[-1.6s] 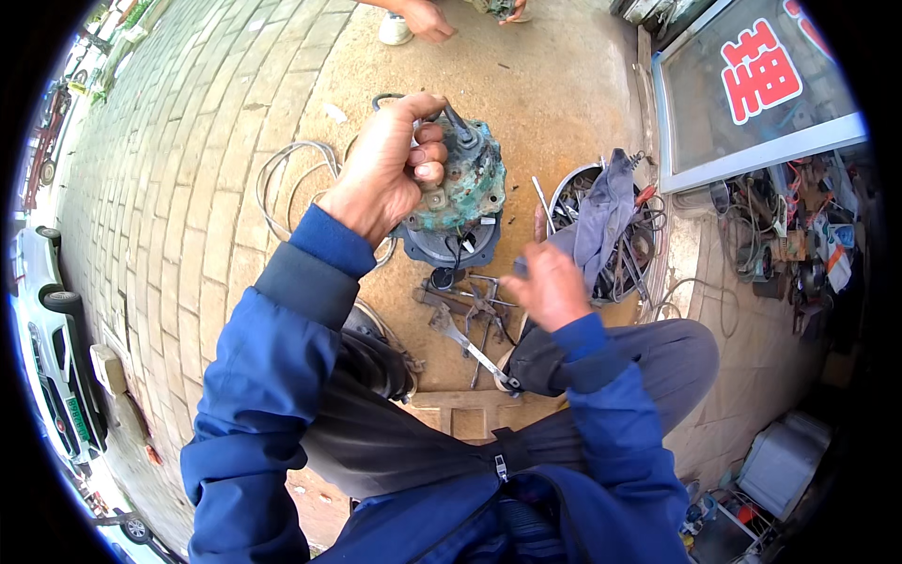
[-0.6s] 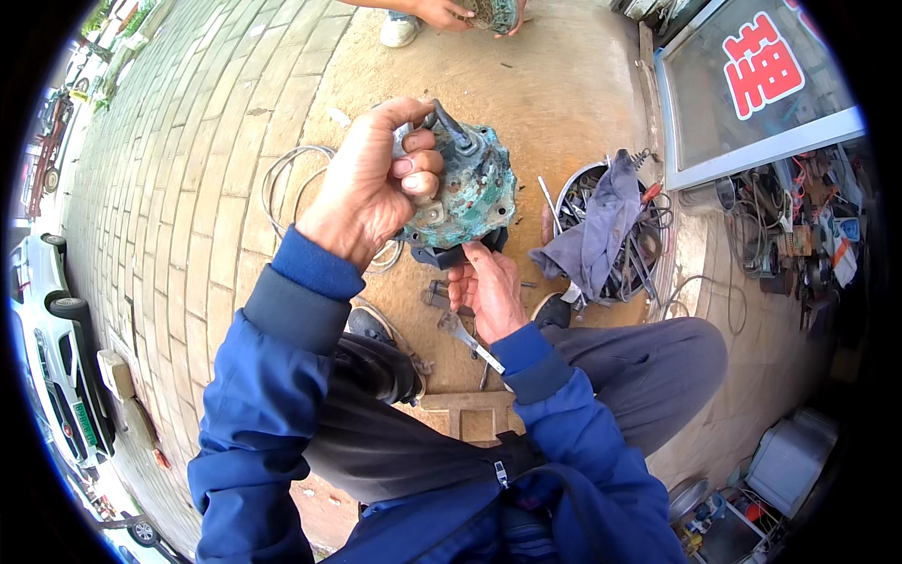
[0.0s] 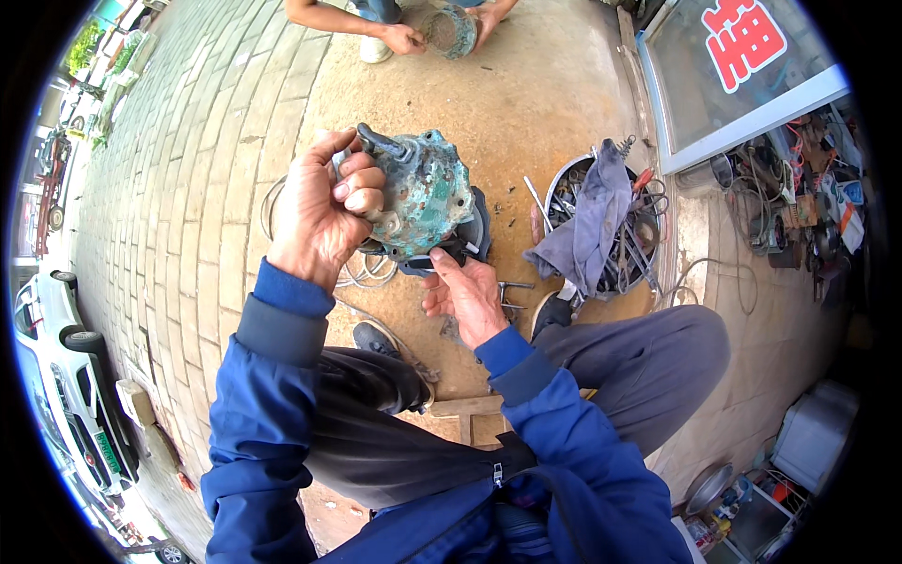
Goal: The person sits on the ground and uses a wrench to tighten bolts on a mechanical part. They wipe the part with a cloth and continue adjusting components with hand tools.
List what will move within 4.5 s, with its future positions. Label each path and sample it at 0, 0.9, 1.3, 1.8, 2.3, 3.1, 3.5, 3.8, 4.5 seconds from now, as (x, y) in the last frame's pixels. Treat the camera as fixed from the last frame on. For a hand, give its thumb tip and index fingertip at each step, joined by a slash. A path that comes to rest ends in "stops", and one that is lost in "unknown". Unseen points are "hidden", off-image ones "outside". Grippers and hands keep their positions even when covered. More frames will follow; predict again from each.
corroded teal pump cover with metal handle: (420, 192) (406, 215) (421, 217) (465, 192) (484, 190) (466, 190) (469, 191) (454, 200) (451, 214)
purple-gray cloth: (589, 223) (591, 220) (538, 173) (494, 115) (567, 167) (481, 268) (498, 289) (527, 198) (527, 204)
black cylindrical capacitor: (451, 251) (441, 289) stops
left hand: (346, 128)/(346, 144) (310, 178)/(327, 186) (314, 190)/(350, 191) (379, 152)/(400, 185) (401, 145)/(417, 182) (367, 153)/(389, 169) (371, 154)/(402, 160) (374, 157)/(394, 182) (460, 252)/(424, 251)
right hand: (433, 253)/(429, 267) (592, 235)/(605, 243) (558, 173)/(535, 166) (483, 124)/(465, 131) (538, 158)/(531, 175) (488, 251)/(489, 258) (493, 257)/(479, 242) (481, 259)/(475, 245) (497, 157)/(473, 169)

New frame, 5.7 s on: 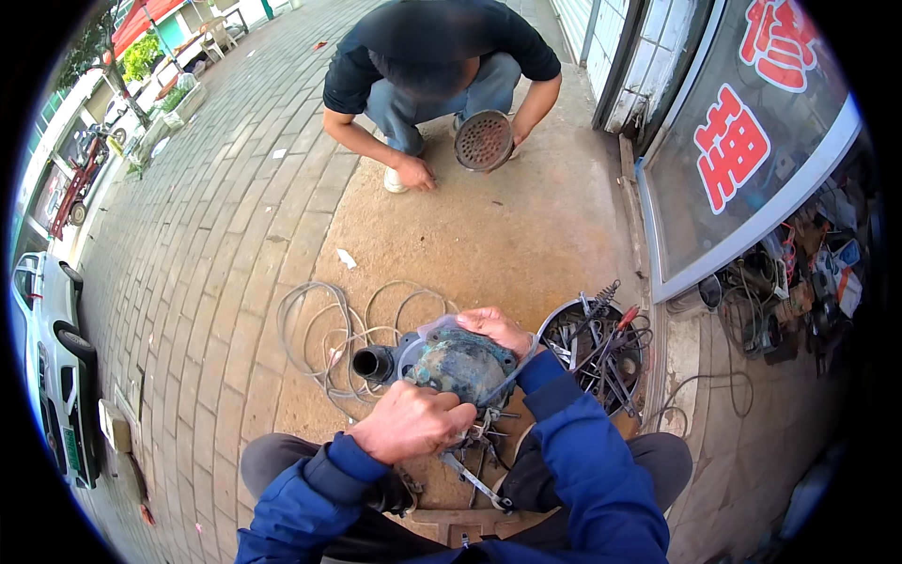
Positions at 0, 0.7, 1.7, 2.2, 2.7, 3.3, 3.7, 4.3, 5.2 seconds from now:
corroded teal pump cover with metal handle: (458, 369) (438, 349) (428, 344) (424, 344) (417, 346) (424, 372) (426, 368) (441, 365) (436, 359)
purple-gray cloth: (440, 326) (497, 378) (590, 381) (604, 372) stops
black cylindrical capacitor: (427, 419) (427, 419) (427, 419) (431, 415) (454, 423) hidden hidden hidden hidden
left hand: (451, 427)/(448, 417) (445, 361)/(411, 365) (402, 310)/(409, 322) (391, 308)/(397, 326) (379, 305)/(387, 328) (408, 354)/(408, 366) (436, 374)/(425, 374) (446, 365)/(439, 371) (449, 364)/(444, 359)
right hand: (459, 318)/(440, 325) (507, 345)/(493, 339) (587, 358)/(602, 346) (436, 424)/(458, 403) (453, 436)/(469, 421) (456, 370)/(454, 354) (478, 361)/(466, 356) (477, 354)/(477, 343) (486, 347)/(484, 342)

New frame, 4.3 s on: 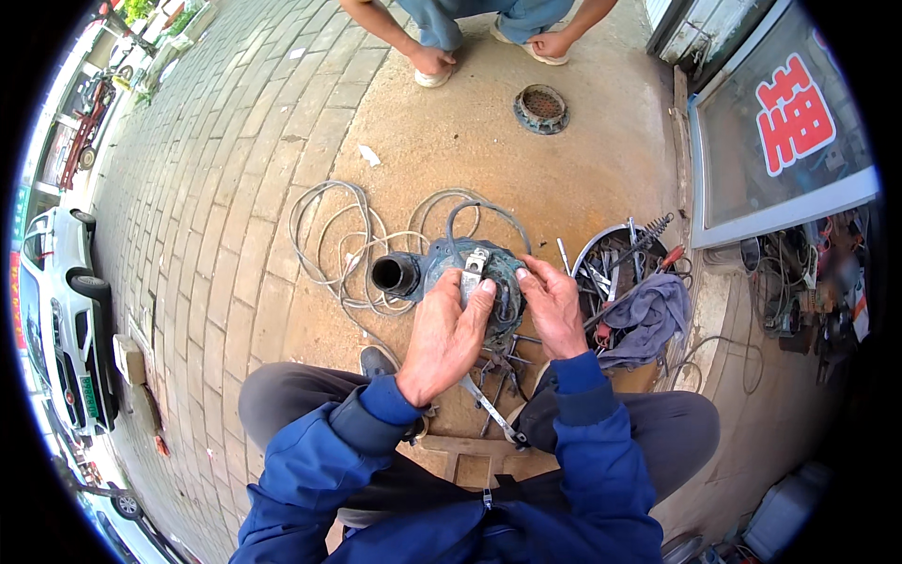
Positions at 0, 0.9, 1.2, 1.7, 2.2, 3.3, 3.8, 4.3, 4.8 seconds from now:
corroded teal pump cover with metal handle: (479, 282) (474, 274) (468, 279) (476, 285) (472, 312) (396, 304) (403, 307) (401, 305) (454, 302)
black cylindrical capacitor: hidden hidden hidden hidden hidden (501, 327) (453, 336) (464, 316) hidden
left hand: (489, 283)/(477, 289) (493, 284)/(487, 276) (482, 285)/(476, 277) (493, 299)/(487, 292) (472, 347)/(464, 344) (305, 270)/(316, 298) (308, 273)/(320, 301) (301, 273)/(319, 302) (373, 294)/(382, 314)
right hand: (522, 272)/(521, 258) (534, 266)/(530, 259) (524, 266)/(524, 264) (523, 269)/(519, 269) (516, 271)/(504, 289) (506, 325)/(515, 320) (456, 364)/(463, 348) (460, 341)/(483, 318) (482, 329)/(484, 302)

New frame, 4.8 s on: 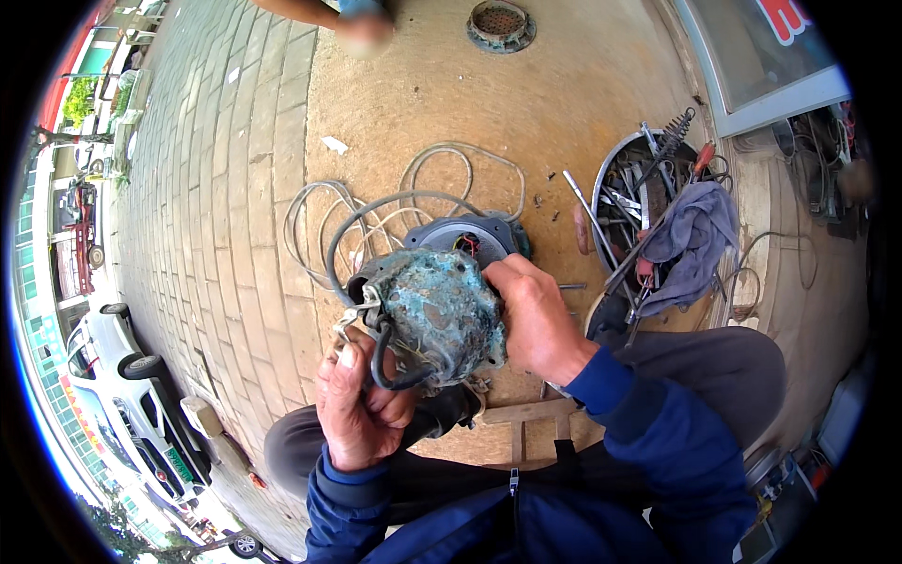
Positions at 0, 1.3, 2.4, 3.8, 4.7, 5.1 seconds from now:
corroded teal pump cover with metal handle: (434, 316) (435, 274) (453, 283) stops
left hand: (334, 343)/(355, 358) (476, 258)/(487, 266) (453, 341)/(432, 314) (449, 335)/(433, 320) (449, 339)/(432, 325) (449, 341)/(435, 327)
right hand: (493, 316)/(485, 286) (504, 329)/(491, 233) (507, 300)/(489, 225) (511, 279)/(490, 226) (504, 288)/(484, 230) (506, 293)/(486, 242)

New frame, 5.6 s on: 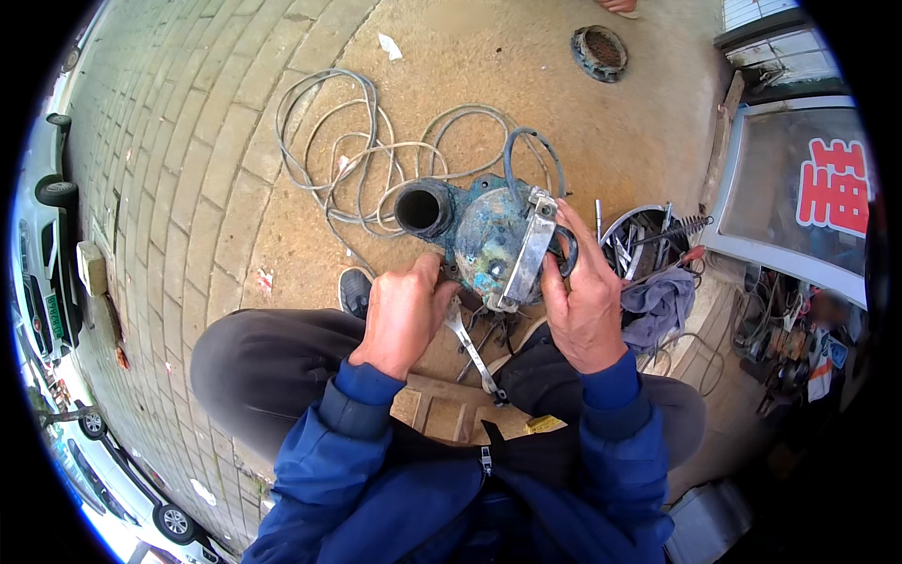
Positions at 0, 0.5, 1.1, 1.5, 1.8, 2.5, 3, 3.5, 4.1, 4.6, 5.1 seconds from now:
small metal bolt: hidden hidden hidden hidden hidden (590, 344) (548, 329) (537, 329) (541, 339) (545, 341) (529, 383)
left hand: (450, 288)/(439, 268) (359, 268)/(354, 231) (323, 268)/(323, 217) (362, 264)/(361, 207) (372, 289)/(363, 236) (525, 383)/(518, 355) (525, 333)/(535, 312) (516, 320)/(530, 311) (518, 329)/(525, 323) (526, 338)/(533, 324) (513, 373)/(523, 359)
right hand: (547, 261)/(562, 207) (595, 266)/(598, 258) (543, 237)/(561, 234) (542, 231)/(550, 230) (519, 244)/(523, 245) (576, 355)/(583, 331) (551, 339)/(564, 329) (547, 351)/(564, 352) (543, 356)/(560, 350) (545, 357)/(568, 356) (527, 395)/(551, 396)

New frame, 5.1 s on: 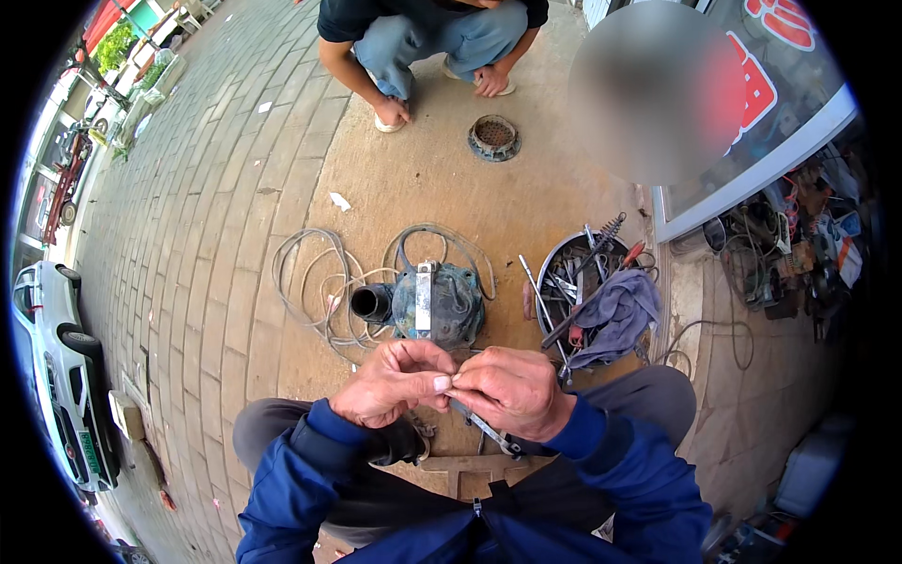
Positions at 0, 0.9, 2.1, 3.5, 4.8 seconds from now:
small metal bolt: (452, 381) (500, 282) hidden hidden hidden
left hand: (440, 378)/(448, 369) (432, 342)/(412, 309) (444, 354)/(421, 335) (425, 336)/(415, 322) (439, 342)/(417, 332)
right hand: (455, 390)/(462, 380) (502, 298)/(503, 284) (484, 290)/(476, 284) (455, 287)/(457, 285) (481, 282)/(476, 278)

